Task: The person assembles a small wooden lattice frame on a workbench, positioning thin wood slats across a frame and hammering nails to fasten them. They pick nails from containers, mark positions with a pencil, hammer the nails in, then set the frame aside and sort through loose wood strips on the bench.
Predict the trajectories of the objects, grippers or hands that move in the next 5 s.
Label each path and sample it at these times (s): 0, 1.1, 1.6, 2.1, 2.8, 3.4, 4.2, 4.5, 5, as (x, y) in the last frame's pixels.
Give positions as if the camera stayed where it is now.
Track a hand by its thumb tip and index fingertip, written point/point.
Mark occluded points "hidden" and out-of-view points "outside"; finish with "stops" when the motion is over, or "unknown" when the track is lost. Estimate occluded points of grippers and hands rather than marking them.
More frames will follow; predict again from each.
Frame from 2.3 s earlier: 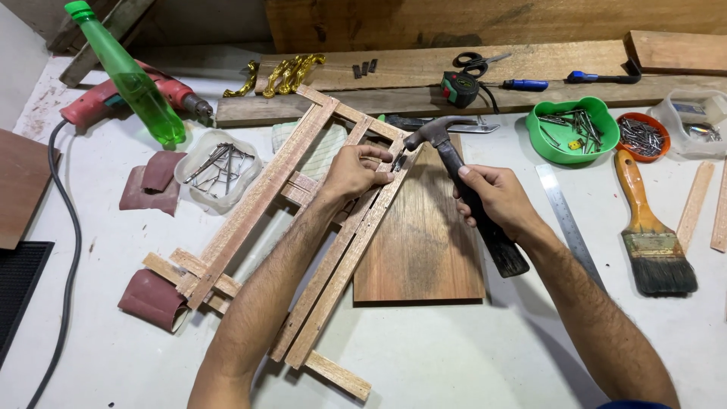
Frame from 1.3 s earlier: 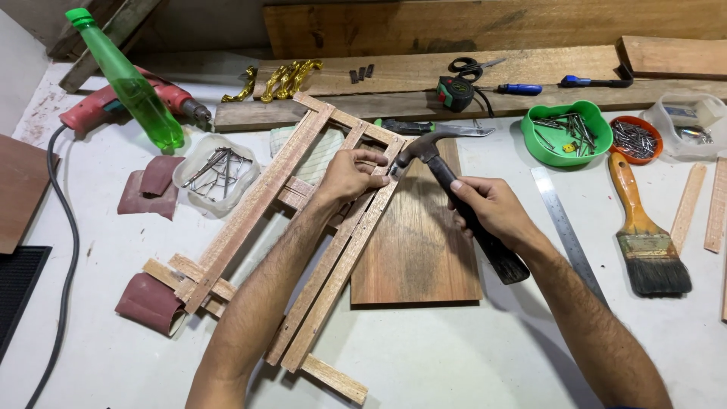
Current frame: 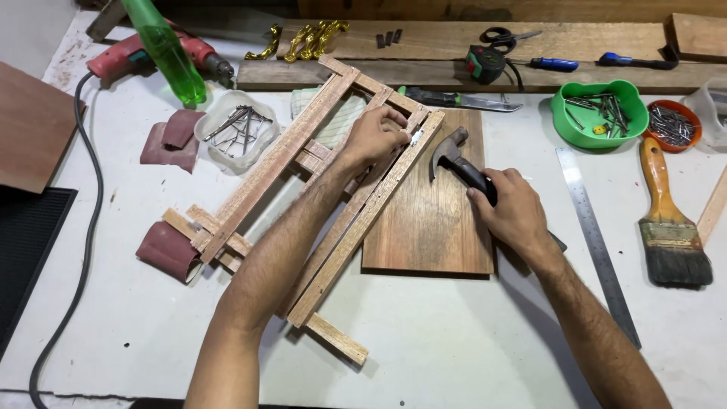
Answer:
claw hammer with black handle: (483, 185) (481, 186) (481, 186) (496, 172) (535, 219) stops
three-slat wooden lattice panel: (309, 195) (309, 186) (308, 189) (306, 180) (307, 177) (303, 174) (322, 166) (322, 159) (316, 161)
wooden base frame with hinge: (304, 216) (304, 207) (304, 206) (310, 198) (315, 196) (314, 195) (332, 182) stops
left hand: (407, 139)/(404, 126) (415, 143)/(409, 134) (413, 143)/(408, 136) (409, 146)/(408, 138) (415, 171)/(419, 163) (414, 194)/(421, 183) (423, 188)/(426, 185) (426, 192)/(433, 183) (414, 186)/(426, 182)
right hand: (471, 193)/(482, 175) (425, 122)/(425, 111) (448, 146)/(457, 133) (484, 176)/(496, 166) (492, 160)/(506, 145) (438, 128)/(434, 150) (473, 143)/(464, 137) (451, 143)/(452, 141) (440, 150)/(442, 146)

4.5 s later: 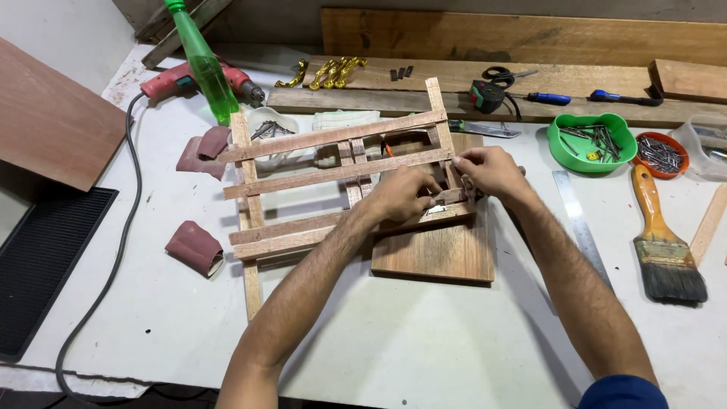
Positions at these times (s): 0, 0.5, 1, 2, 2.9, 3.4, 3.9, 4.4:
three-slat wooden lattice panel: (338, 174) (334, 175) (332, 182) (344, 187) (339, 184) (334, 179) (333, 192) (325, 196)
wooden base frame with hinge: (346, 191) (344, 193) (340, 199) (336, 204) (340, 203) (339, 198) (345, 207) (331, 212)
right hand: (456, 162)/(457, 161) (446, 167)/(448, 164) (448, 221)/(442, 195) (454, 233)/(453, 200) (452, 235)/(458, 196) (471, 234)/(475, 198) (466, 224)/(466, 196) (455, 224)/(457, 195)

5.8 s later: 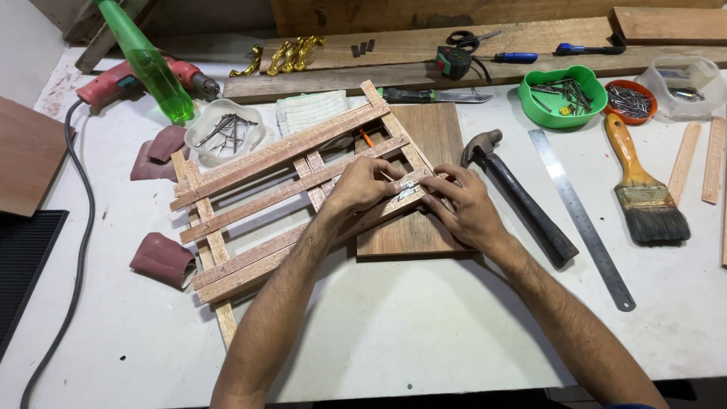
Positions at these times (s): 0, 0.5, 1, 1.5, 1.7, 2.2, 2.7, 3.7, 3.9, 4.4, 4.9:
three-slat wooden lattice panel: (295, 189) (292, 191) (293, 193) (275, 194) (275, 194) (275, 194) (275, 194) (275, 194) (275, 194) (275, 194) (288, 194)
small nail: hidden hidden hidden hidden hidden hidden hidden (639, 117) (623, 130) (493, 158) (418, 180)
left hand: (400, 190)/(401, 178) (401, 190)/(402, 181) (401, 188)/(403, 176) (453, 164)/(453, 158) (509, 164)/(509, 156) (609, 137)/(610, 133) (631, 127)/(634, 121) (647, 119)/(645, 109) (625, 137)/(621, 128) (452, 148)/(452, 145) (401, 188)/(400, 177)
right hand: (425, 201)/(423, 183) (421, 204)/(416, 186) (424, 203)/(420, 183) (480, 184)/(480, 172) (542, 170)/(542, 163) (653, 132)/(653, 128) (636, 133)/(635, 127) (647, 117)/(645, 117) (624, 135)/(622, 132) (499, 159)/(492, 154) (423, 182)/(419, 172)

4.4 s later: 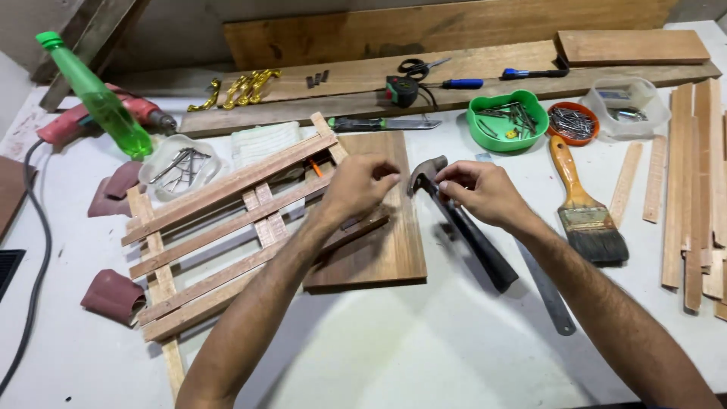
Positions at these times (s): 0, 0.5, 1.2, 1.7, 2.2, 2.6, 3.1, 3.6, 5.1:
claw hammer with black handle: (465, 225) (465, 225) (465, 225) (465, 225) (465, 225) (465, 225) (457, 214) (455, 217) (395, 223)
three-slat wooden lattice panel: (236, 225) (247, 227) (246, 226) (252, 228) stops
wooden base frame with hinge: (256, 233) (256, 233) (277, 240) (275, 244) (276, 243) (274, 239) (267, 238) (270, 237) (257, 236)
small nail: (437, 185) (364, 212) (355, 215) (358, 219) (359, 219) (359, 216) hidden hidden hidden
left hand: (397, 178)/(398, 174) (351, 219)/(352, 208) (356, 220)/(355, 212) (358, 221)/(353, 210) (360, 221)/(348, 213) (358, 220)/(348, 212) (356, 220)/(357, 208) stops
right hand: (443, 186)/(437, 182) (369, 213)/(365, 203) (362, 221)/(359, 210) (362, 222)/(360, 212) (364, 223)/(361, 210) (364, 223)/(360, 211) (426, 195)/(437, 173) (419, 203)/(426, 184) (404, 202)/(401, 204)

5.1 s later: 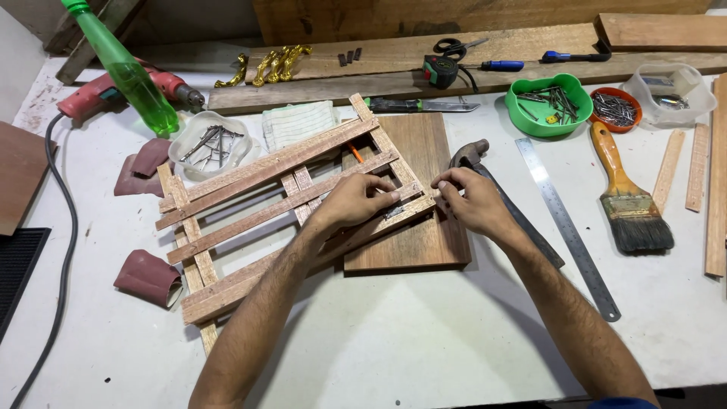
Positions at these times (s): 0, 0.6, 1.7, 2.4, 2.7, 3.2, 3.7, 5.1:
three-slat wooden lattice panel: (284, 207) (284, 204) (275, 205) (278, 171) (321, 132) (326, 126) (319, 134) (324, 139)
wooden base frame with hinge: (293, 216) (297, 207) (277, 222) (277, 222) (277, 222) (276, 224) (235, 242) (251, 242)
left hand: (396, 199)/(393, 193) (397, 181)/(395, 186) (332, 188)/(314, 177) (339, 165)/(319, 154) (378, 165)/(357, 151) (360, 242)/(338, 226) (335, 256)/(313, 225) (429, 192)/(424, 182)
right hand: (442, 184)/(437, 187) (433, 176)/(428, 178) (366, 174)/(360, 150) (381, 151)/(376, 133) (419, 145)/(421, 127) (418, 155)/(425, 138) (406, 161)/(411, 145) (452, 177)/(449, 165)

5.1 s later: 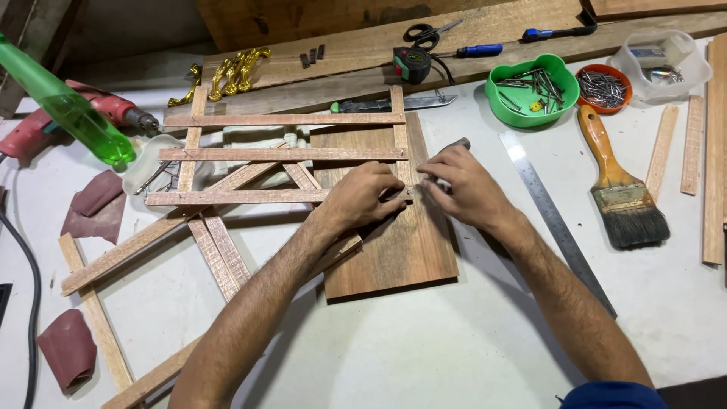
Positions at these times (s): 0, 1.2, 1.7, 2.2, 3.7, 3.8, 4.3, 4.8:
claw hammer with black handle: (477, 201) (485, 218) (460, 240) (473, 245) (466, 235) (468, 233) (450, 214) (444, 218)
three-slat wooden lattice panel: (284, 155) (278, 156) (277, 159) (279, 163) (269, 158) (269, 159) (242, 155) (150, 243)
left hand: (404, 201)/(399, 189) (400, 201)/(397, 188) (400, 208)/(396, 195) (405, 213)/(399, 194) (394, 175)/(386, 165) (393, 174)/(384, 167) (383, 187)/(377, 172) (303, 214)/(290, 199)
right hand: (426, 184)/(422, 171) (457, 178)/(460, 172) (434, 205)/(435, 190) (440, 210)/(439, 199) (441, 196)/(442, 183) (441, 195)/(444, 179) (426, 196)/(436, 172) (416, 196)/(430, 168)

